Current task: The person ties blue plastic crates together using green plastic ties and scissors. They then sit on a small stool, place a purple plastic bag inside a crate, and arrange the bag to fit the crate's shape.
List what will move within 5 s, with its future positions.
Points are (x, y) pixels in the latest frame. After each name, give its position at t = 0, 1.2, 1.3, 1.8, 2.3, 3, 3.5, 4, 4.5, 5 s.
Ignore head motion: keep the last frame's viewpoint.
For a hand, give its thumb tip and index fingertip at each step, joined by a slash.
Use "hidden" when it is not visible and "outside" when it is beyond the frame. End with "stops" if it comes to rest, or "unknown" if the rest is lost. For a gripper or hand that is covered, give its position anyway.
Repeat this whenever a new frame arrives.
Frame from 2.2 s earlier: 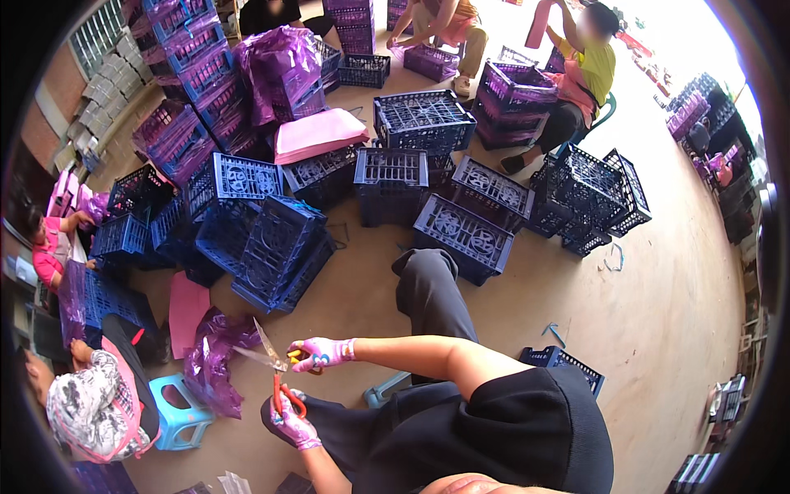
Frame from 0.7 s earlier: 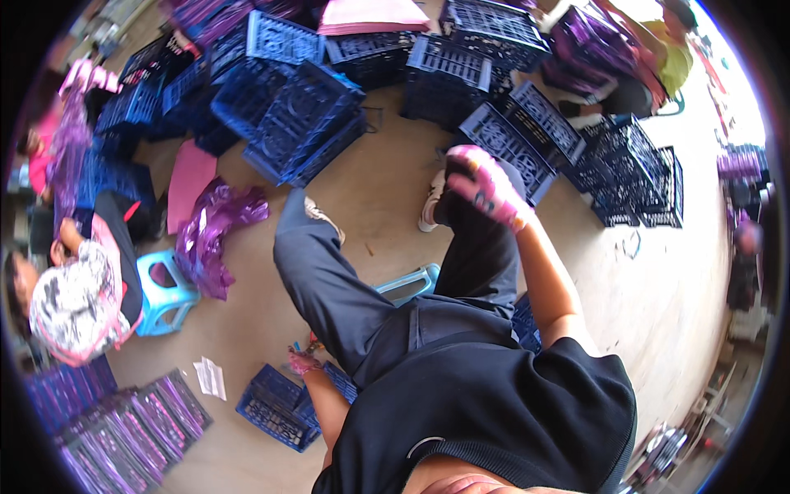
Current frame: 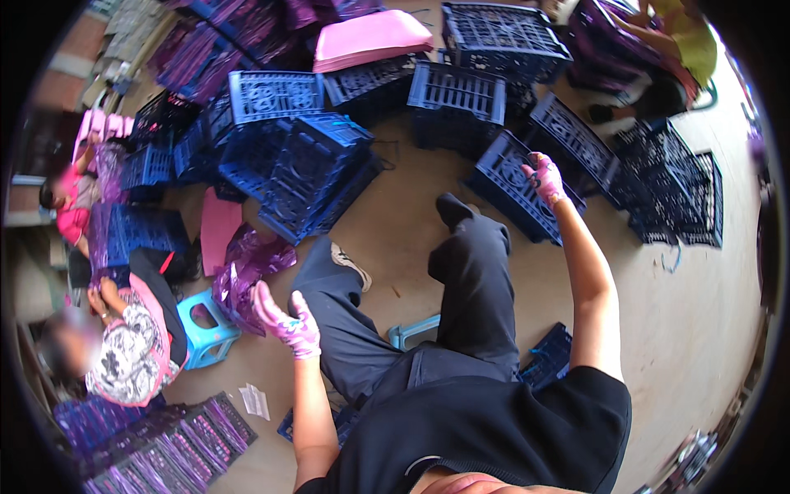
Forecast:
blue plastic crate with tie: (314, 169) (332, 213) (339, 217) (432, 217) (583, 193) (606, 206) (608, 201) (612, 193) (609, 189) (593, 178)
left hand: (295, 290)/(260, 284) (264, 328)/(260, 323) (262, 337)/(258, 333) (300, 316)/(292, 308) (363, 307)/(363, 300) (400, 312)/(399, 305) stops
right hand: (522, 167)/(530, 155) (311, 188)/(325, 169) (322, 187)/(340, 168) (488, 204)/(516, 199) (628, 189)/(642, 195) (614, 170)/(611, 170) (617, 149)/(614, 148) (615, 138)/(612, 137) (605, 133)/(603, 134) (560, 161)/(566, 161)

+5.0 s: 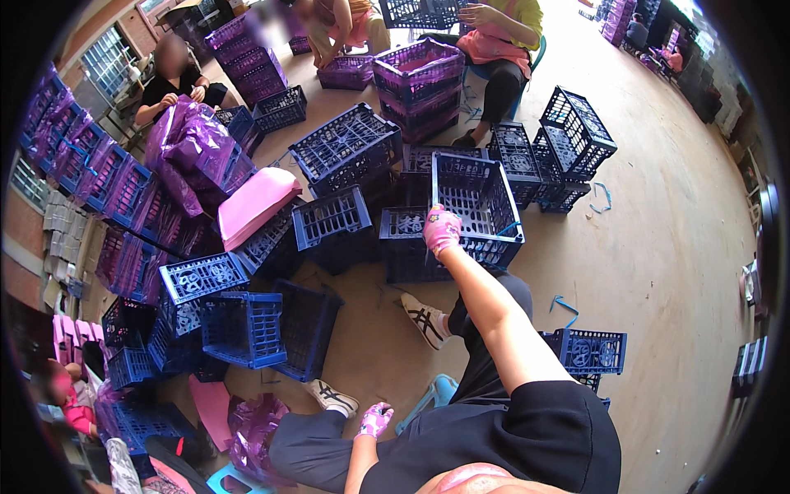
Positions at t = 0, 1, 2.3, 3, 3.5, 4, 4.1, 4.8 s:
blue plastic crate: (243, 329) (243, 329) (312, 335) (330, 340) (348, 341) (338, 334) (338, 335) (339, 345)
left hand: (393, 412)/(389, 408) (333, 375)/(338, 369) (365, 345)/(361, 349) (320, 391)/(316, 384) (339, 391)/(340, 385) (315, 383)/(315, 380) (316, 384)/(317, 381) (347, 395)/(340, 392)
right hand: (434, 219)/(439, 215) (435, 253)/(450, 230) (445, 245)/(458, 222) (440, 244)/(452, 224) (437, 247)/(452, 225) (436, 246)/(452, 223) (438, 246)/(453, 223) (484, 183)/(486, 167)

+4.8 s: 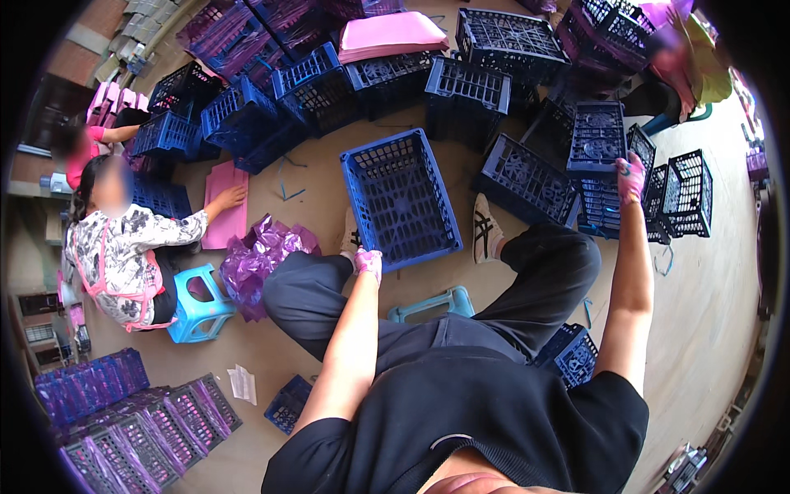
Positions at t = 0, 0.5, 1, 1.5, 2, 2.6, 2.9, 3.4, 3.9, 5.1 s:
blue plastic crate with tie: (601, 167) (502, 160) (441, 210) (403, 188) (389, 200) (394, 191) (390, 193) (381, 192) (393, 193) (395, 198)
blue plastic crate: (400, 200) (384, 197) (384, 197) hidden hidden hidden hidden hidden hidden hidden
left hand: (375, 249)/(370, 244) (414, 198)/(406, 181) (404, 240)/(389, 203) (363, 236)/(340, 199) (353, 233)/(331, 206) (349, 250)/(363, 242) (357, 253)/(368, 249) (351, 256)/(363, 247) (358, 253)/(374, 254) (350, 359)/(349, 362)
right hand: (618, 161)/(625, 153) (508, 203)/(501, 175) (486, 214)/(499, 175) (471, 209)/(458, 183) (442, 202)/(440, 191) (435, 195)/(436, 188) (434, 202)/(434, 188) (431, 205)/(432, 187) (441, 195)/(436, 188) (407, 265)/(391, 241)

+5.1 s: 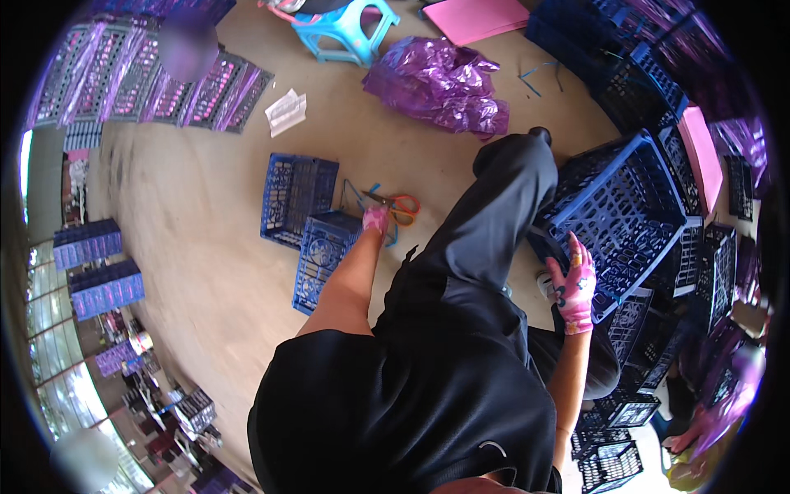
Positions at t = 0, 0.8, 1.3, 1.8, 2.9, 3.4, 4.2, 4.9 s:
blue plastic crate with tie: (614, 225) (610, 196) (615, 219) (617, 219) (595, 203) (596, 204) (691, 220) (691, 220)
purple plastic bag: (437, 84) (437, 84) (441, 85) (451, 72) (674, 266) (678, 279) (680, 339) (640, 352)
left hand: (381, 215)/(374, 214) (420, 172)/(413, 167) (435, 97)/(437, 98) (374, 46)/(380, 45) (648, 285)/(647, 271) (646, 300)/(648, 275) (582, 320)/(595, 313) (616, 263)/(625, 257)
right hand: (552, 257)/(570, 231) (548, 263)/(556, 246) (531, 248)/(540, 246) (530, 239)/(542, 235) (521, 214)/(526, 209) (522, 217)/(529, 213) (682, 372)/(699, 348) (644, 394)/(662, 381)

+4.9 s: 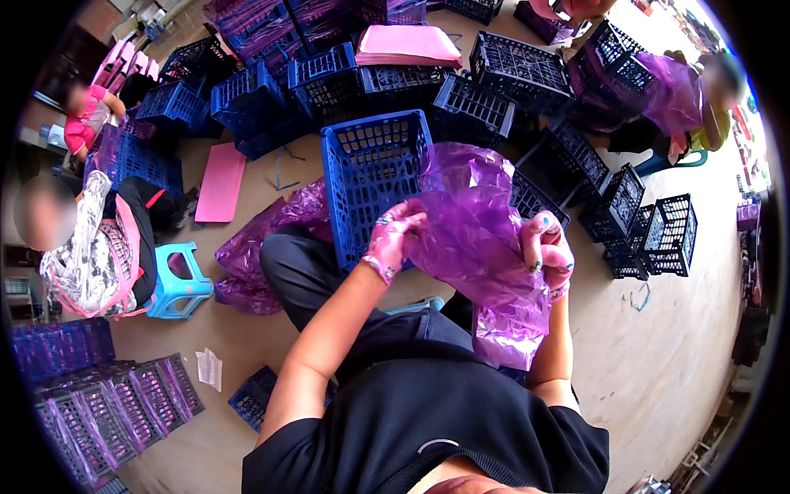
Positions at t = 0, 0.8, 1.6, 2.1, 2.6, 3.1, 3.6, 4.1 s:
purple plastic bag: (479, 247) (358, 222) (380, 218) (374, 218) (427, 230) (418, 221) (405, 251) (409, 230)
left hand: (419, 216)/(423, 201) (317, 234)/(311, 223) (318, 219)/(327, 208) (311, 221)/(304, 204) (421, 241)/(418, 206) (378, 195)/(366, 180) (380, 238)/(384, 223) (361, 240)/(363, 237)
right hand: (537, 252)/(534, 225) (395, 226)/(400, 201) (355, 262)/(350, 241) (387, 233)/(388, 220) (466, 216)/(468, 213) (440, 277)/(447, 270) (420, 255)/(423, 239) (376, 215)/(382, 175)

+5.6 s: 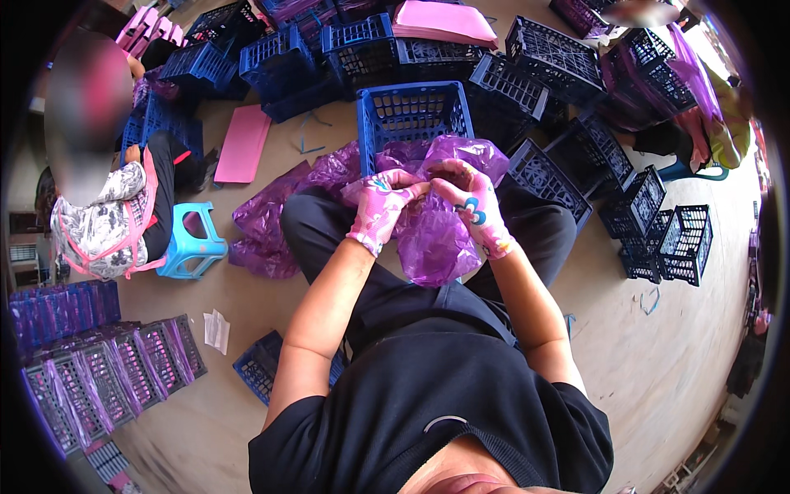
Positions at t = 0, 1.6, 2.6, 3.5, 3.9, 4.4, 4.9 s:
purple plastic bag: (434, 207) (441, 193) (443, 183) (436, 185) (431, 179) (436, 172) (443, 192)
left hand: (423, 187)/(421, 182) (433, 181)/(434, 159) (373, 154)/(431, 147) (427, 190)/(425, 176) (382, 167)/(415, 147) (382, 161)/(418, 147) (395, 161)/(408, 157)
right hand: (436, 184)/(432, 167) (412, 193)/(406, 167) (427, 180)/(431, 141) (385, 218)/(379, 192) (385, 215)/(375, 175) (402, 185)/(405, 145) (474, 166)/(475, 154)

